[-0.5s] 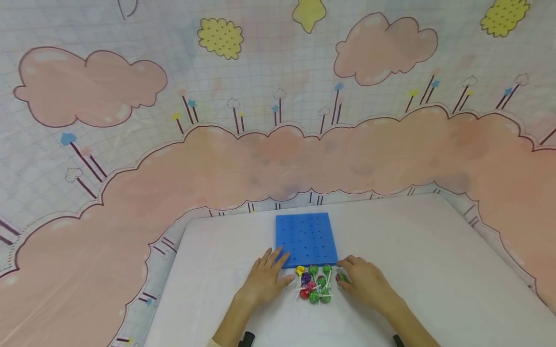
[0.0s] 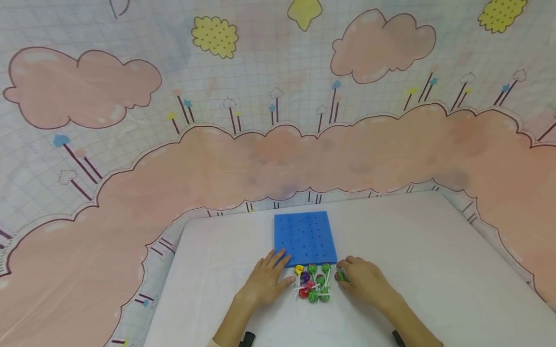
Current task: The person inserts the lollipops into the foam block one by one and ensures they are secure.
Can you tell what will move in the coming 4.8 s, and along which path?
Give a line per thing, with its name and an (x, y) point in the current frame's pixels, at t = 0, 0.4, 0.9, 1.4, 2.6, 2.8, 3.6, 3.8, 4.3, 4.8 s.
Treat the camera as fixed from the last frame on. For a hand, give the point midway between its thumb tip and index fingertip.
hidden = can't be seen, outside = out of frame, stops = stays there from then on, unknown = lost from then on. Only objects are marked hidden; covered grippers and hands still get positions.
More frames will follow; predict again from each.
green and red wrapped lollipop: (341, 276) (339, 275) (337, 275) (337, 273) (333, 262) (332, 261) (330, 253) (329, 249) (328, 242) (328, 232)
right hand: (333, 277) (331, 277) (330, 279) (330, 276) (325, 265) (323, 264) (318, 255) (318, 252) (317, 245) (317, 235)

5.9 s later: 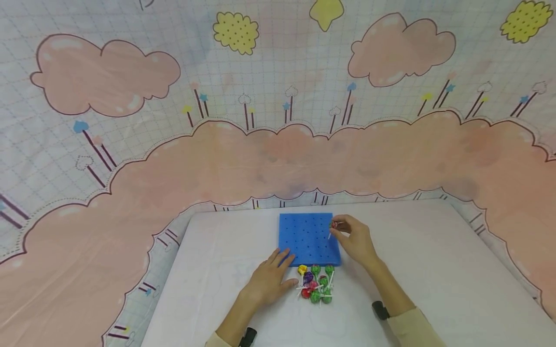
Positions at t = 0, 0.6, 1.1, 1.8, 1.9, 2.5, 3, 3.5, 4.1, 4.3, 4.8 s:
green and red wrapped lollipop: (336, 225) (334, 221) (331, 219) (329, 218) (329, 218) (329, 218) (328, 220) stops

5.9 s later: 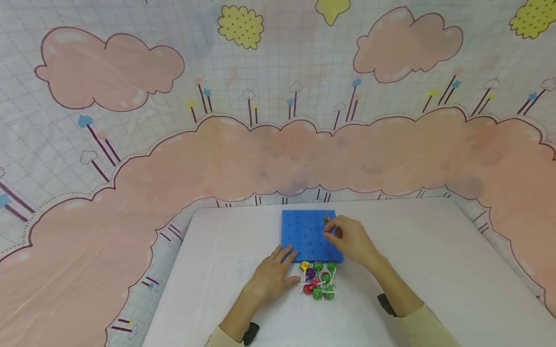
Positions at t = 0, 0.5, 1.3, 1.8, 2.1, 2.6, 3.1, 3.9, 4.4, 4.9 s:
green and red wrapped lollipop: (332, 266) (332, 266) (332, 266) (332, 265) (332, 264) (332, 264) (332, 261) (332, 255) (330, 250) (328, 244)
right hand: (319, 234) (322, 249) (323, 263) (323, 265) (321, 266) (322, 267) (322, 265) (321, 257) (321, 252) (320, 246)

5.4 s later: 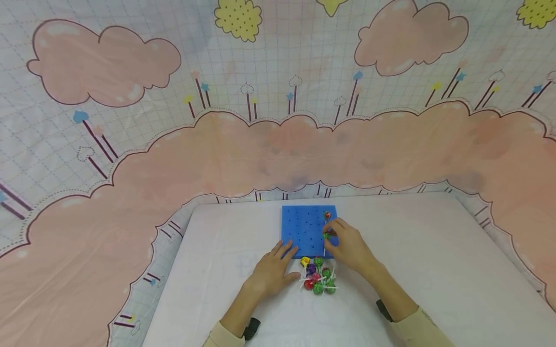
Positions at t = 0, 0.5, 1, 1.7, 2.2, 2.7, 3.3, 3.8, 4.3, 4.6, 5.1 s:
green and red wrapped lollipop: (328, 235) (326, 231) (324, 227) (325, 218) (325, 213) (323, 213) stops
right hand: (318, 238) (317, 233) (316, 229) (317, 221) (316, 217) (314, 216) (313, 216) (312, 218) (311, 220) (309, 222) (309, 242)

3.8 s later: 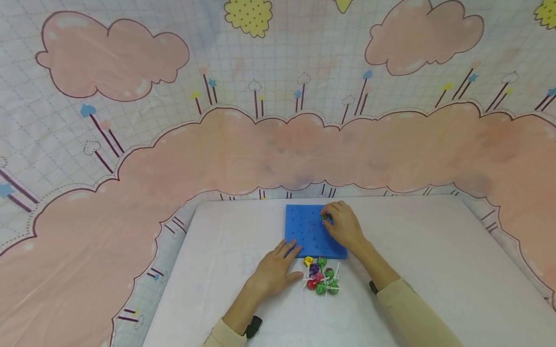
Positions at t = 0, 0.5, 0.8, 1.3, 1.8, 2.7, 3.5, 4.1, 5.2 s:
green and red wrapped lollipop: (322, 261) (322, 261) (322, 261) (322, 261) (322, 261) (323, 261) (324, 259) (326, 249) (340, 219)
right hand: (317, 218) (316, 220) (314, 222) (313, 242) (313, 255) (313, 263) (313, 263) (314, 252) (332, 222)

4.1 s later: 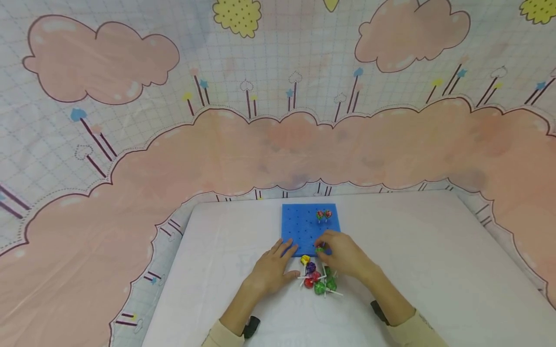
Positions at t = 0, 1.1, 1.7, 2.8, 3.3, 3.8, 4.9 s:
green and red wrapped lollipop: (321, 248) (335, 217) (333, 217) (331, 219) (331, 220) (333, 223) (332, 227)
right hand: (310, 251) (327, 220) (325, 219) (323, 220) (323, 221) (324, 221) (319, 266)

